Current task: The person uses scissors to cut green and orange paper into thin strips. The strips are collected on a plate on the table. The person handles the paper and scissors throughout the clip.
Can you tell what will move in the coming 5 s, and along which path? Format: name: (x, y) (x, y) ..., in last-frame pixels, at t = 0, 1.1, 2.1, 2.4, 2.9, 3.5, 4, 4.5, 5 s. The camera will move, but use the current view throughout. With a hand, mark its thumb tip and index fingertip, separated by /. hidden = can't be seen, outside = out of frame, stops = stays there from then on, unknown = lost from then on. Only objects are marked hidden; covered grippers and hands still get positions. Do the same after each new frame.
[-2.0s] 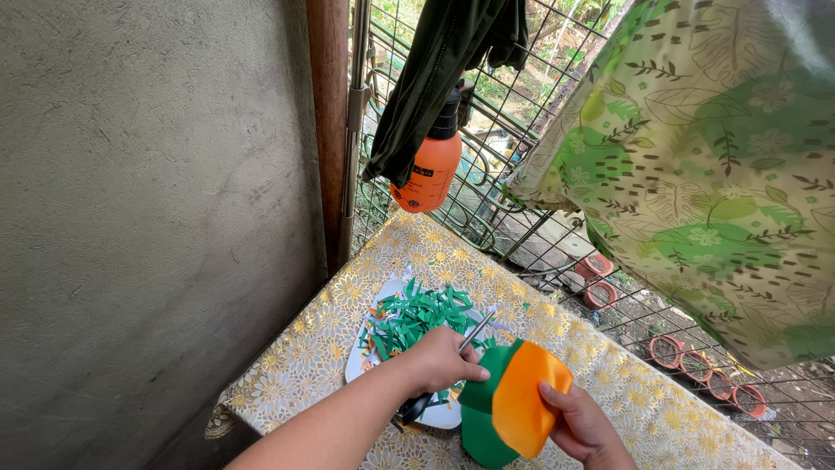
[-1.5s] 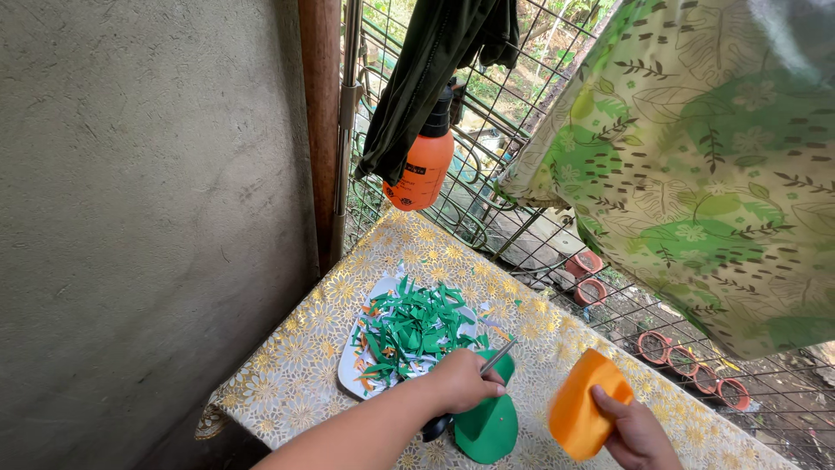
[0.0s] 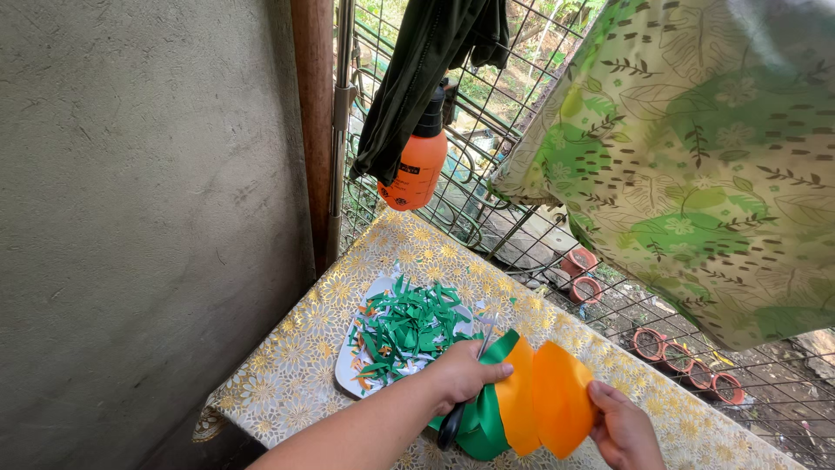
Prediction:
black-handled scissors: (465, 389) (445, 359) (491, 327) (505, 278) (465, 358) (444, 361) (442, 373) (447, 366) (438, 360)
shiny orange oval sheet: (562, 398) (479, 335) (416, 288) (423, 290) (397, 292) (382, 293) (380, 299) stops
orange oval sheet: (519, 397) (472, 417) stops
green oval sheet: (492, 388) (443, 394) stops
left hand: (510, 368)/(509, 364) (478, 329)/(476, 333) (403, 280)/(413, 290) (439, 306)/(441, 302) (413, 301)/(411, 295) (406, 304)/(402, 302) stops
right hand: (597, 385)/(587, 383) (527, 344)/(530, 334) (463, 349)/(465, 341) (468, 304)/(482, 297) (442, 384)/(454, 390) (432, 369)/(430, 392) (422, 392)/(426, 396) (427, 381)/(433, 394) (422, 385)/(434, 402)

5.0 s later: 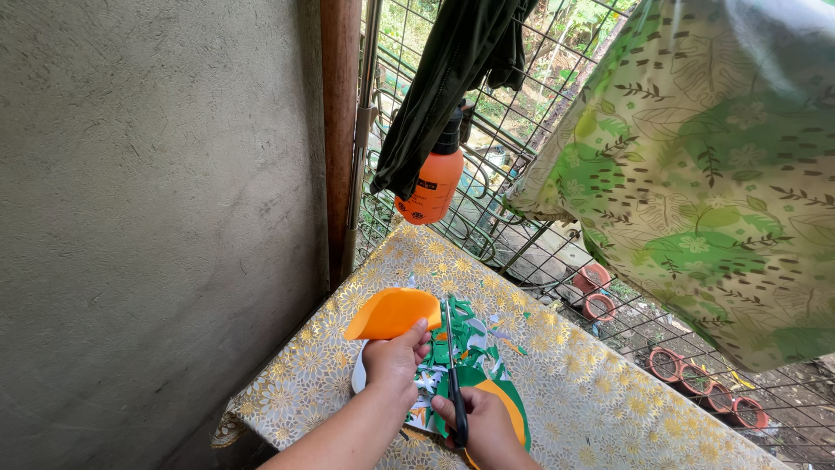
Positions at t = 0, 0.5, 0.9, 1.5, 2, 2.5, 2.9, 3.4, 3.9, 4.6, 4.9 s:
black-handled scissors: (453, 373) (465, 365) (511, 278) (511, 248) (484, 370) (476, 372) (470, 374) (471, 384) (471, 388) (477, 387) (464, 383)
shiny orange oval sheet: (394, 315) (397, 309) (430, 316) (451, 311) (419, 314) (420, 322) (420, 325) (419, 324) (422, 331) stops
left hand: (422, 323)/(417, 321) (428, 319)/(422, 318) (447, 327)/(441, 320) (447, 326)/(448, 306) (407, 321)/(414, 317) (414, 329)/(419, 327) (417, 331)/(421, 331) (418, 331)/(422, 329) (419, 334)/(422, 334) (417, 335)/(421, 335) (426, 340)/(429, 338)
right hand: (436, 398)/(448, 416) (443, 383)/(454, 400) (478, 310)/(483, 301) (488, 291)/(493, 278) (483, 398)/(478, 412) (467, 399)/(481, 415) (459, 401)/(470, 416) (460, 414)/(471, 422) (465, 420)/(470, 421) (468, 417)/(474, 425) (458, 415)/(466, 424)

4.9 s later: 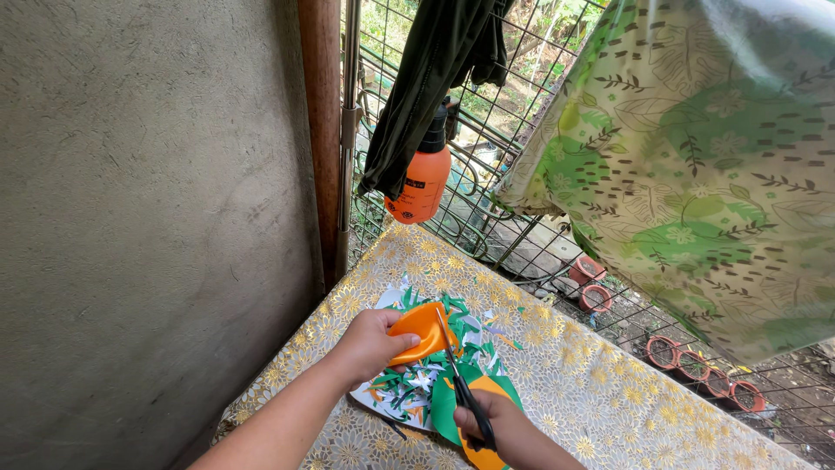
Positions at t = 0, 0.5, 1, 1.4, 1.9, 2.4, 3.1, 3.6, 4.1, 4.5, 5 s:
black-handled scissors: (459, 380) (464, 388) (464, 376) (470, 390) (469, 381) (458, 375) (453, 381) (467, 386) (476, 363) (470, 371) (483, 349)
shiny orange oval sheet: (417, 332) (417, 335) (421, 345) (421, 353) (415, 346) (425, 331) (422, 330) (422, 328) (424, 326) (429, 330) (416, 319)
left hand: (420, 338)/(423, 337) (417, 341)/(420, 338) (422, 352)/(423, 351) (420, 356)/(423, 356) (416, 347)/(418, 344) (428, 332)/(429, 333) (428, 330)/(426, 324) (425, 334)/(414, 301) (426, 337)/(410, 273) (432, 339)/(413, 268) (421, 308)/(418, 307)
right hand: (454, 412)/(463, 420) (460, 424)/(464, 428) (460, 407)/(475, 419) (470, 418)/(465, 424) (466, 415)/(473, 422) (452, 405)/(463, 416) (438, 406)/(446, 413) (458, 413)/(463, 414) (471, 399)/(485, 403) (466, 410)/(484, 410) (467, 388)/(467, 382)

